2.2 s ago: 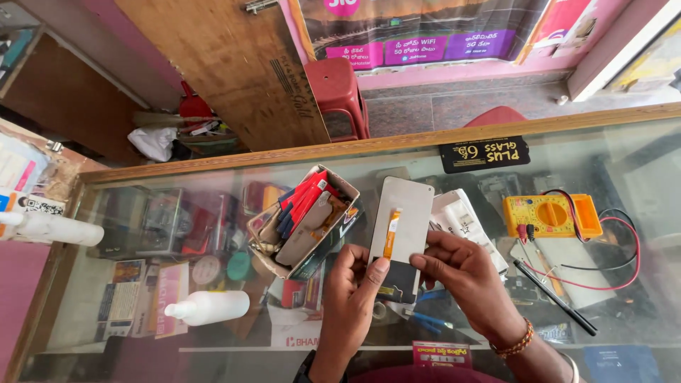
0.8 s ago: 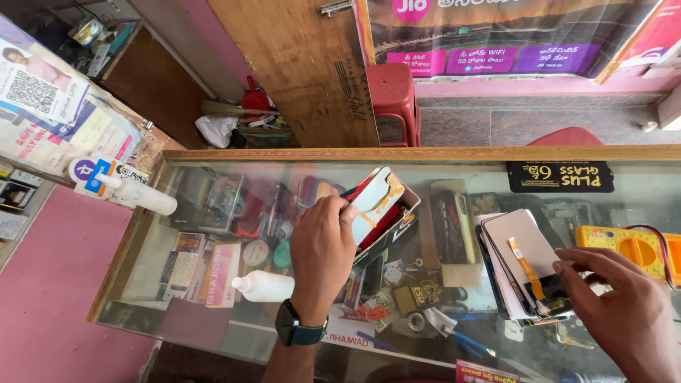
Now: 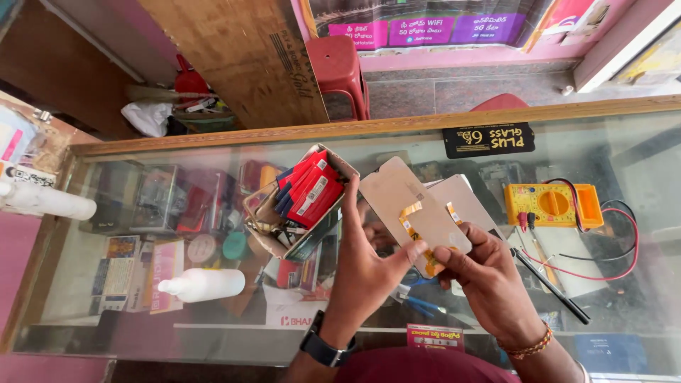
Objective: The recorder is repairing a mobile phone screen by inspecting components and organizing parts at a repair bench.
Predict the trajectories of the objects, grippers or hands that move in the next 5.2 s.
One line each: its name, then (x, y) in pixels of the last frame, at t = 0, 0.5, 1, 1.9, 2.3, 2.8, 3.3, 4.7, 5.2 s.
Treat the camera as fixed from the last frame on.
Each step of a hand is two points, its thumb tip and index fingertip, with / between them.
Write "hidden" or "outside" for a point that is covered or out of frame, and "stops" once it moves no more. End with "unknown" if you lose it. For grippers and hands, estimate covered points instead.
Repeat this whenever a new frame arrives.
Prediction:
beige phone screen with gold flex cable: (414, 216) (408, 225) (407, 227) (399, 227) (394, 225) (384, 242) (383, 241) (446, 222) (414, 226)
left hand: (420, 244)/(355, 175) (392, 221)/(352, 176) (398, 232)/(358, 174) (381, 219)/(343, 184) (370, 220)/(333, 189) (339, 205)/(397, 177) (326, 202)/(398, 173) (241, 197)/(235, 174) (366, 266)/(374, 255)
right hand: (445, 250)/(439, 237) (437, 264)/(433, 247) (432, 268)/(427, 254) (424, 270)/(416, 259) (419, 270)/(418, 262) (414, 304)/(397, 268) (481, 255)/(480, 235) (500, 232)/(516, 218) (415, 254)/(419, 209)

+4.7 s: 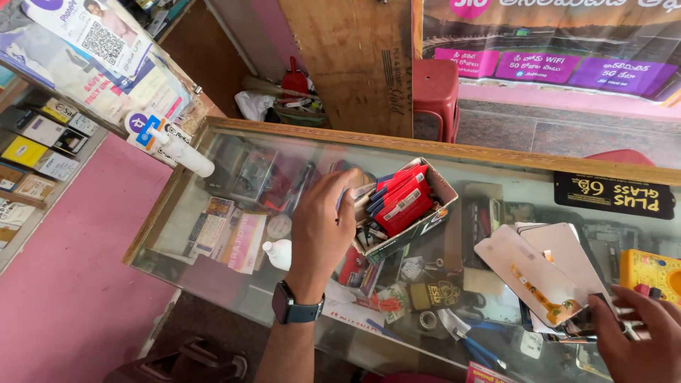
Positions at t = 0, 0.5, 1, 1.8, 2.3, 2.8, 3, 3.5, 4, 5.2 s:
beige phone screen with gold flex cable: (529, 274) (499, 267) (528, 249) (549, 270) (522, 269) (513, 278) (502, 329) (486, 318) (498, 325) (564, 249)
stack of phone screens: (548, 287) (548, 287) (548, 287) (543, 278) (525, 277) (514, 284) (498, 330) (477, 318) (486, 323) (549, 251)
left hand: (351, 192)/(352, 171) (448, 289)/(458, 281) (491, 305)/(486, 270) (524, 312)/(517, 265) (521, 304)/(513, 266) (498, 299)/(490, 262) (480, 289)/(465, 246) (466, 269)/(468, 268) (374, 201)/(374, 182) (387, 246)/(382, 231)
right hand: (594, 304)/(618, 296) (492, 295)/(509, 251) (517, 279)/(552, 237) (548, 287)/(590, 269) (520, 275)/(539, 278) (518, 286)/(536, 270) (518, 344)/(509, 309) (505, 349)/(485, 317) (504, 340)/(486, 313) (566, 262)/(558, 250)

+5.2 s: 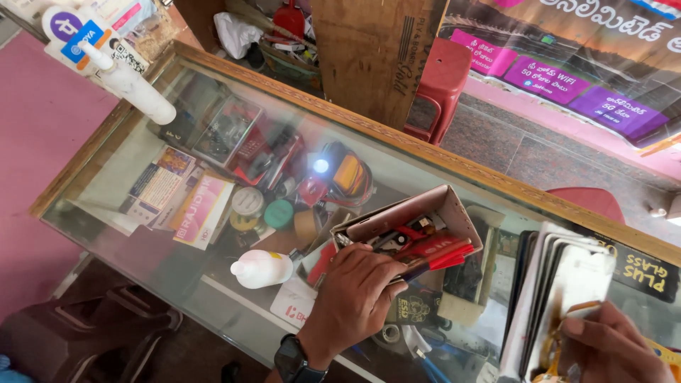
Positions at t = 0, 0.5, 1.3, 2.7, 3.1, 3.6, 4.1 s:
beige phone screen with gold flex cable: (575, 306) (589, 263) (584, 329) (575, 310) (551, 228) (436, 202) hidden
stack of phone screens: (559, 304) (569, 263) (568, 320) (563, 303) (536, 220) (424, 193) (422, 244)
black LCD screen cardboard box of parts: (406, 239) (419, 244) (414, 240) (419, 240) (420, 248) (425, 240) (427, 245)
left hand: (403, 287)/(402, 268) (412, 284)/(405, 256) (414, 276)/(400, 250) (402, 283)/(393, 253) (415, 290)/(403, 250) (383, 236)/(382, 228) (368, 267)/(364, 241)
right hand: (577, 324)/(565, 303) (584, 281)/(561, 258) (579, 337)/(577, 331) (581, 319)/(570, 285) (546, 249)/(537, 193) (451, 219)/(442, 148) (459, 254)/(420, 212)

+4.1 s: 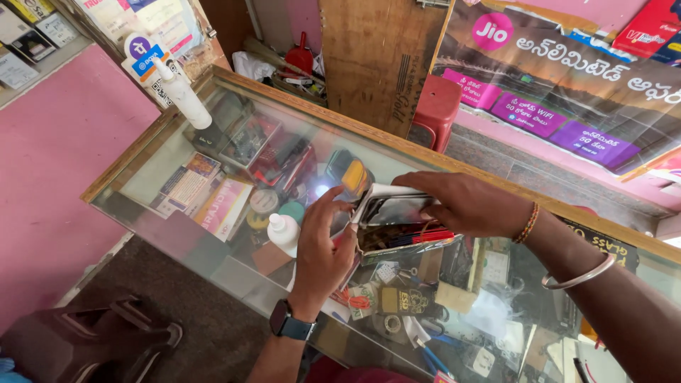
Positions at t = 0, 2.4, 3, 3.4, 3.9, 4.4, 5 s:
black LCD screen cardboard box of parts: (404, 229) (412, 201) stops
right hand: (423, 215)/(392, 181) (497, 332)/(512, 313) unknown

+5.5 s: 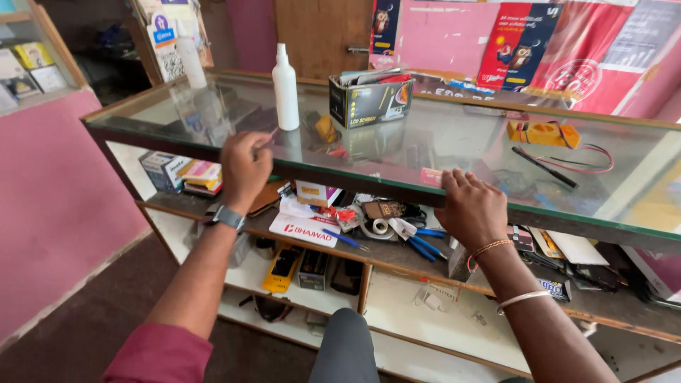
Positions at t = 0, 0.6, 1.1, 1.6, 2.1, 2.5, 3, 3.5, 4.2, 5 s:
black LCD screen cardboard box of parts: (371, 99) (369, 87) (355, 100) (246, 247) (338, 211) (371, 163) (374, 138) (381, 138) (380, 148) (388, 154)
left hand: (262, 144)/(266, 133) (360, 100)/(348, 75) (339, 115)/(312, 87) (240, 282)/(190, 245) (341, 231)/(303, 212) (378, 183)/(344, 168) (385, 156)/(364, 142) (410, 161)/(382, 134) (414, 154)/(401, 140) (394, 200)/(386, 184)
right hand: (442, 202)/(448, 173) (440, 189)/(446, 154) (438, 184)/(444, 161) (439, 190)/(442, 168) (436, 179)/(444, 155) (437, 183)/(444, 151) (433, 180)/(444, 145) (429, 182)/(445, 151) (488, 145)/(482, 150) (498, 162)/(493, 152)

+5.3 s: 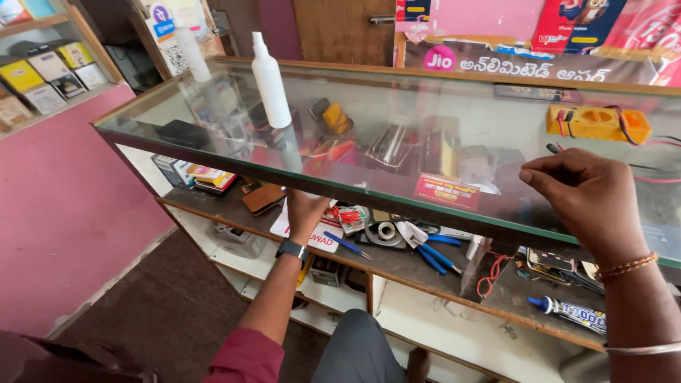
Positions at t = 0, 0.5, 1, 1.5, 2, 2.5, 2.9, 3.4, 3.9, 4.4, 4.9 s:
purple and white cardboard box of pens and cards: (319, 170) (322, 184) (269, 301) outside outside outside outside outside outside outside outside
left hand: (331, 187)/(304, 168) (328, 190)/(293, 179) (273, 327)/(221, 305) outside outside outside outside (287, 380)/outside outside outside outside
right hand: (528, 175)/(530, 170) (557, 181)/(559, 179) (527, 328)/(522, 314) outside/(399, 361) outside/(422, 369) outside/(421, 371) outside/(405, 379) outside/(405, 376) outside/(412, 377) outside/(414, 379) outside/(420, 354)

